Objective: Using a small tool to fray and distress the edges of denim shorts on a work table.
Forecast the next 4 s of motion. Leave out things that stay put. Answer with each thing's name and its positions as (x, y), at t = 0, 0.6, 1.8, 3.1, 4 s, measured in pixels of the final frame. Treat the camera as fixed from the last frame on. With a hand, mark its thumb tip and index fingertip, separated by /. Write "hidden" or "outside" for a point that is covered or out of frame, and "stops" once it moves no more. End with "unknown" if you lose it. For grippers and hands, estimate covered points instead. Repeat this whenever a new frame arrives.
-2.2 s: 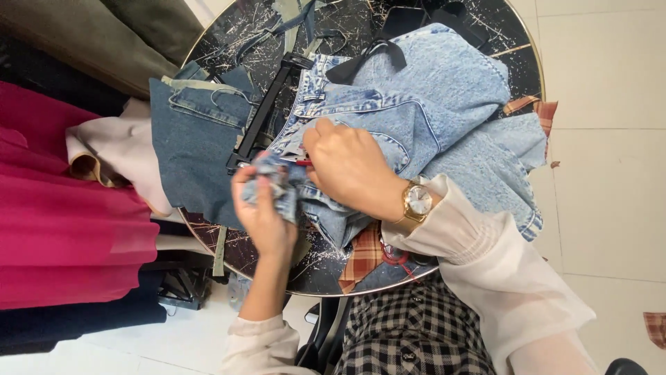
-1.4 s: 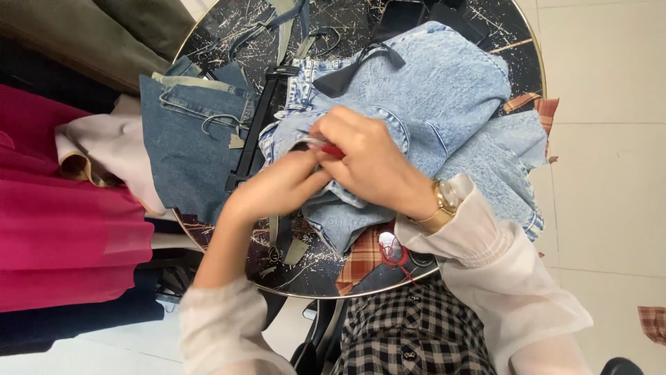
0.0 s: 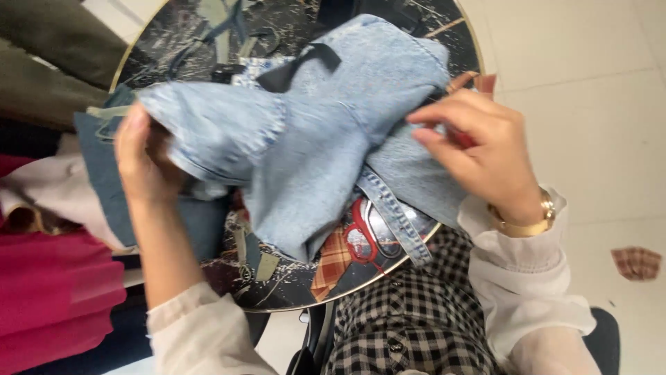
light blue denim shorts: (317, 135) (365, 124) (337, 118) (341, 126) (342, 123)
red thread snips: (460, 136) (530, 256) (517, 191) (492, 203) hidden
left hand: (146, 117)/(175, 99) (365, 178)/(359, 146) (422, 51)/(419, 71) (442, 180)/(478, 162) (425, 170)/(431, 161)
right hand: (414, 130)/(410, 123) (500, 245)/(505, 234) (490, 176)/(494, 175) (460, 197)/(465, 181) (487, 113)/(482, 118)

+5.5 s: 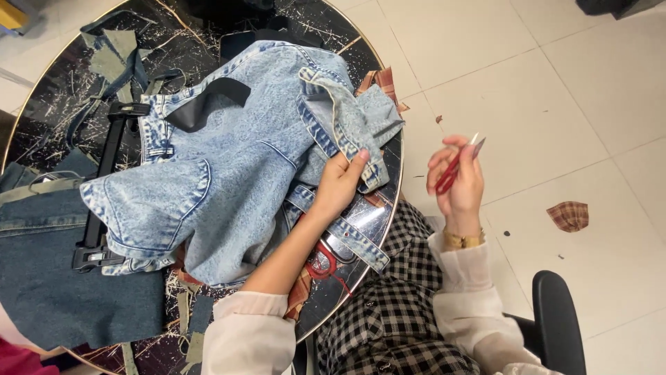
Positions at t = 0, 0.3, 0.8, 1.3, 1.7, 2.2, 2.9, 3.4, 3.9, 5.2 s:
red thread snips: (456, 167) (450, 172) (446, 175) (435, 184) (429, 195) (399, 208) stops
left hand: (359, 158)/(366, 167) (370, 171)/(368, 171) (373, 184)/(369, 169) (370, 187)/(367, 173) (379, 184)/(374, 171) (370, 192)/(369, 177) (371, 195)/(371, 186) (369, 195)/(368, 183) (374, 198)/(374, 186) (374, 199)/(373, 187)
right hand: (473, 144)/(447, 140) (470, 154)/(436, 151) (463, 157)/(432, 156) (445, 168)/(422, 168) (437, 177)/(413, 181) (401, 193)/(381, 200) (398, 193)/(379, 201) (394, 192)/(380, 206) (397, 194)/(384, 210) (398, 197)/(381, 210)

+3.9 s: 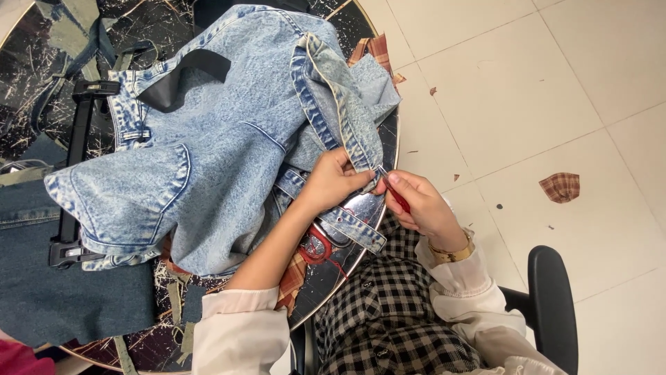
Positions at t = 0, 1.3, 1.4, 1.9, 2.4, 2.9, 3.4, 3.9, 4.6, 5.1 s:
left hand: (368, 178)/(367, 165) (368, 179)/(367, 166) (368, 179)/(366, 165) (370, 180)/(367, 166) (369, 180)/(368, 168) (371, 179)/(369, 168) (371, 181)/(369, 172) (374, 181)/(371, 176) (376, 181)/(377, 174) (376, 183)/(377, 178)
right hand: (392, 173)/(379, 190) (393, 176)/(376, 190) (394, 175)/(376, 189) (390, 172)/(379, 193) (393, 174)/(381, 196) (391, 170)/(380, 191) (390, 167)/(379, 191) (390, 163)/(380, 187) stops

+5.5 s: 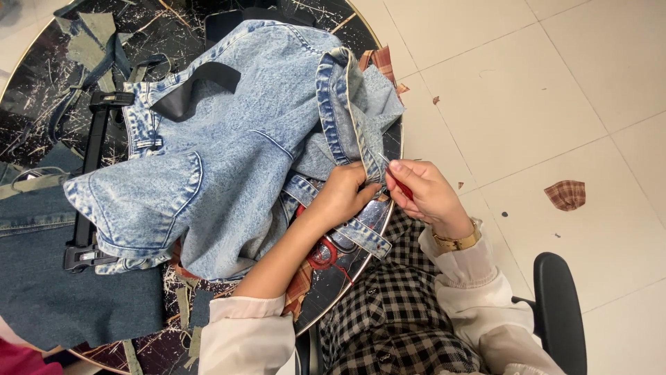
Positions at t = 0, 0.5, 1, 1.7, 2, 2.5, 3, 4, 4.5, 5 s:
red thread snips: (401, 185) (400, 183) (398, 177) (399, 173) (400, 172) (399, 189) (392, 199) (387, 199) (391, 214) (385, 212)
left hand: (381, 188)/(379, 184) (380, 188)/(382, 183) (379, 189)/(384, 182) (378, 190)/(381, 184) (376, 190)/(381, 183) (377, 200)/(374, 195) (353, 130)/(347, 135) (293, 73)/(303, 78) (266, 88)/(285, 95) (357, 140)/(348, 129)
right hand: (394, 161)/(388, 187) (392, 156)/(387, 185) (392, 151)/(385, 179) (390, 145)/(385, 174) (394, 146)/(387, 175) (368, 189)/(385, 170) (377, 190)/(376, 179) (379, 183)/(379, 181) (380, 199)/(381, 200) (377, 198)/(379, 199)

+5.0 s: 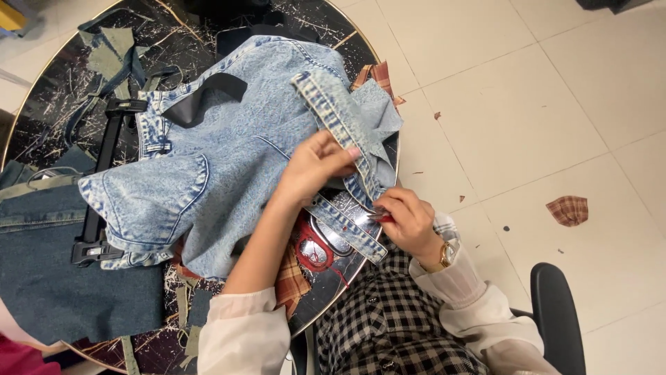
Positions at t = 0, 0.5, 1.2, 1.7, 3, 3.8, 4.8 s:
red thread snips: (382, 218) (395, 205) (390, 195) (385, 192) hidden hidden hidden
left hand: (355, 147)/(347, 138) (360, 170)/(362, 147) (363, 184)/(362, 162) (372, 187)/(371, 164) (371, 192)/(374, 173) (370, 194)/(371, 184) (366, 201)/(366, 195)
right hand: (375, 205)/(377, 205) (398, 185)/(375, 196) (392, 173)/(377, 191) (390, 171)/(381, 191) (387, 168)/(389, 172) (385, 165)/(391, 172) (385, 160)/(391, 170)

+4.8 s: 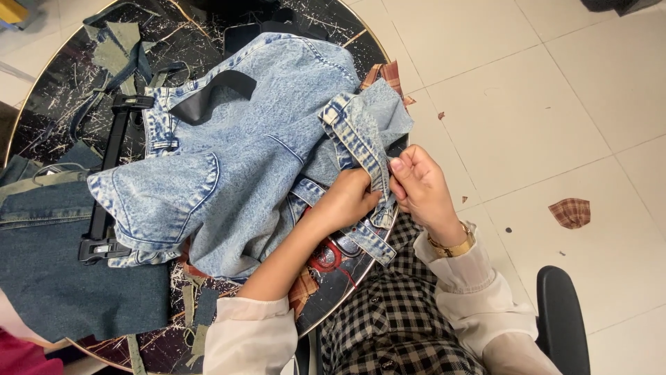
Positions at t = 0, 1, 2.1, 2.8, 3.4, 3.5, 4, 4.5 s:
light blue denim shorts: (258, 150) (258, 151) (258, 152) (256, 151) (260, 149) (259, 151) (278, 144) (257, 146)
red thread snips: hidden hidden hidden hidden hidden (436, 157) (374, 153) (370, 137)
left hand: (373, 200)/(373, 194) (374, 200)/(373, 203) (374, 203)/(374, 202) (384, 205)/(386, 175) (346, 160)/(347, 161) (353, 178)/(341, 183) (319, 181)/(313, 209) (281, 126)/(284, 137)
right hand: (396, 159)/(400, 169) (393, 152)/(399, 163) (393, 146)/(399, 155) (409, 150)/(412, 162) (422, 177)/(415, 163) (429, 169)/(424, 143) (354, 165)/(349, 154) (351, 130)/(355, 127)

